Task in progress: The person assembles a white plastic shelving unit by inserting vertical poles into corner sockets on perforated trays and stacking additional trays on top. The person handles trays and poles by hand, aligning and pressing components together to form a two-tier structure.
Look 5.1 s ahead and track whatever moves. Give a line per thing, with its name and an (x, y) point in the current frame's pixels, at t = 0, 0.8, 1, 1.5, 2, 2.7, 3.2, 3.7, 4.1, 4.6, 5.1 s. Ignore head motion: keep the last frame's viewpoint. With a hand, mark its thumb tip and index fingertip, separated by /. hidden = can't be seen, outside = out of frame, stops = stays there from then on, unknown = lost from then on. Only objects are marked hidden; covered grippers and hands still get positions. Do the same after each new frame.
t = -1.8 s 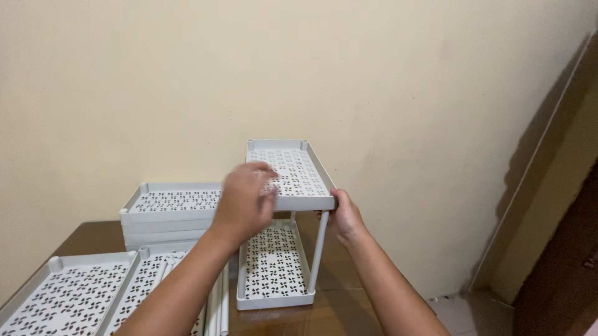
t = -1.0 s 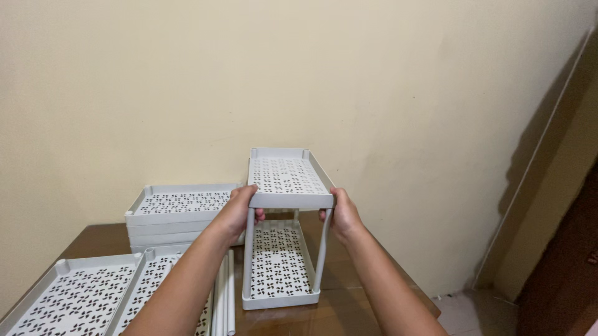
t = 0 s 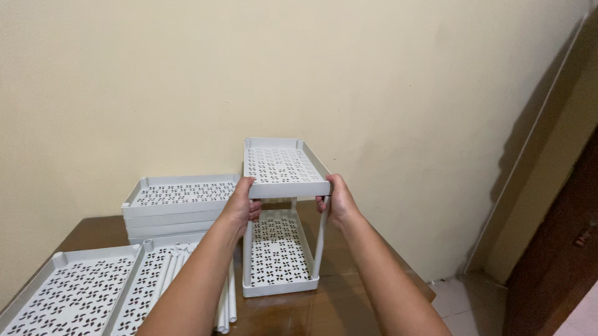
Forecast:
left hand: (251, 177)/(260, 193) (252, 176)/(263, 190) (252, 178)/(261, 192) (254, 179)/(228, 171) (323, 208)/(327, 180) (325, 192)/(325, 183) (332, 184)/(332, 179) (333, 185)/(332, 182) (326, 184)/(331, 170) (258, 174)/(243, 181) (243, 172)/(259, 192)
right hand: (330, 175)/(320, 189) (330, 178)/(320, 192) (329, 177)/(321, 192) (332, 200)/(324, 187) (326, 202)/(320, 199) (332, 176)/(314, 186) (329, 179)/(319, 195) stops

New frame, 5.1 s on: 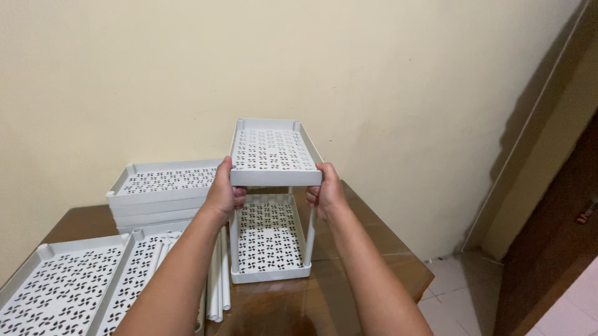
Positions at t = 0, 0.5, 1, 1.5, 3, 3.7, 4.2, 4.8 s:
white two-tier plastic rack: (272, 198) (272, 197) (272, 198) (273, 197) (300, 203) (307, 206) (304, 201) (282, 202)
left hand: (227, 157)/(245, 177) (234, 160)/(248, 180) (232, 161)/(246, 175) (232, 158)/(246, 177) (311, 217)/(314, 207) (268, 214)/(273, 224) (243, 209)/(237, 207) (289, 180)/(298, 186)
right hand: (321, 164)/(313, 178) (323, 161)/(314, 178) (321, 163)/(311, 177) (321, 162)/(313, 178) (319, 197)/(318, 189) (374, 179)/(392, 175) (373, 185)/(366, 195) (303, 201)/(295, 200)

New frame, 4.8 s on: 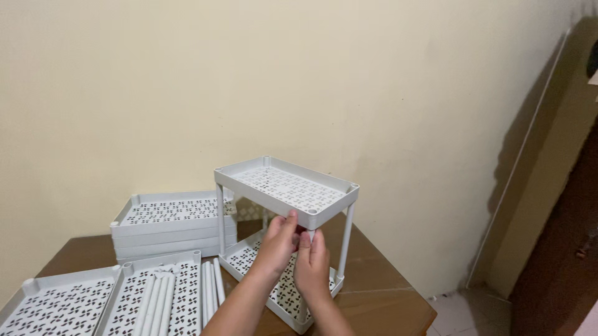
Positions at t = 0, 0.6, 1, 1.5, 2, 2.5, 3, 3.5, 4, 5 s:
left hand: (291, 212)/(299, 218) (288, 215)/(284, 219) (279, 217)/(280, 224) (262, 209)/(269, 220) (243, 195)/(265, 204) (250, 194)/(260, 212) (253, 193)/(262, 210) (257, 190)/(268, 208) (255, 195)/(264, 211) (254, 195)/(262, 219)
right hand: (305, 232)/(297, 231) (281, 261)/(286, 239) (338, 234)/(333, 236) (357, 204)/(334, 219) (347, 201)/(323, 218) (339, 200)/(327, 215) (338, 197)/(329, 212) (336, 192)/(325, 210) stops

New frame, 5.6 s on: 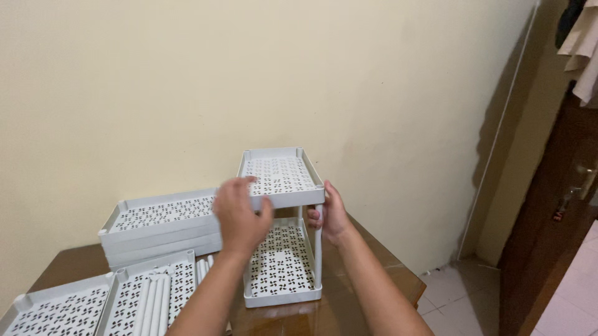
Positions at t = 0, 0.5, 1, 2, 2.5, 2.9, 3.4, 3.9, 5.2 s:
left hand: (264, 199)/(252, 181) (307, 216)/(312, 190) (307, 222)/(316, 188) (318, 219)/(327, 188) (319, 218)/(324, 185) (320, 217)/(326, 189) (317, 211)/(320, 182) (246, 181)/(247, 196) (232, 187)/(249, 209)
right hand: (327, 182)/(310, 200) (330, 184)/(307, 204) (319, 189)/(299, 192) (321, 187)/(308, 197) (322, 185)/(301, 192) (322, 188)/(304, 192) (322, 190)/(303, 194) (320, 184)/(309, 207) (320, 186)/(311, 206)

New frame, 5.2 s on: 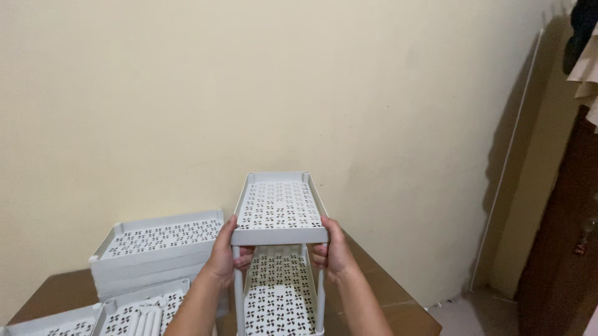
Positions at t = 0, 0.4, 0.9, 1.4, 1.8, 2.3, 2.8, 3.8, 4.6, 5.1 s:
white two-tier plastic rack: (279, 252) (279, 253) (275, 252) (275, 249) (274, 246) stops
left hand: (232, 216)/(249, 241) (231, 221)/(247, 233) (231, 224)/(243, 227) (229, 225)/(239, 224) (230, 219)/(230, 213) (258, 233)/(248, 211) (231, 215)/(247, 221) (237, 220)/(242, 223) outside/(203, 328) outside/(213, 327)
right hand: (326, 216)/(317, 238) (325, 218)/(330, 210) (321, 217)/(314, 228) (321, 218)/(318, 225) (317, 215)/(311, 223) (317, 204)/(315, 198) (319, 208)/(309, 201) (325, 205)/(313, 203) outside outside/(220, 335)

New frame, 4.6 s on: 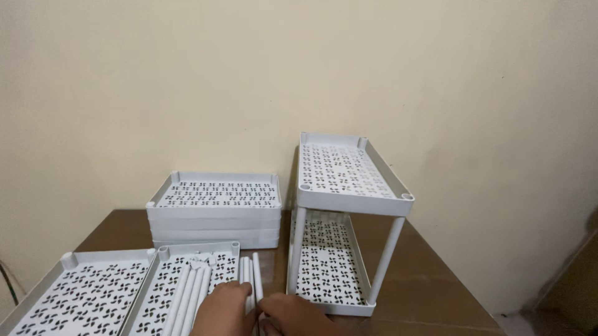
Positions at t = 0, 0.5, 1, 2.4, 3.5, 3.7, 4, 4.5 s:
white plastic pole: (259, 291) (261, 303) (265, 303) (290, 177) (319, 103) (320, 103) (322, 105) (317, 107)
left hand: (256, 312)/(248, 297) (266, 312)/(260, 300) (263, 312)/(254, 306) (282, 237)/(281, 211) (300, 199)/(299, 178) (295, 139)/(296, 135) (331, 123)/(311, 118) (319, 127)/(314, 130)
right hand: (264, 324)/(267, 316) (262, 327)/(265, 310) (263, 328)/(278, 329) (285, 255)/(281, 220) (305, 172)/(302, 152) (305, 175)/(301, 157) (306, 178)/(302, 167) (304, 184)/(305, 176)

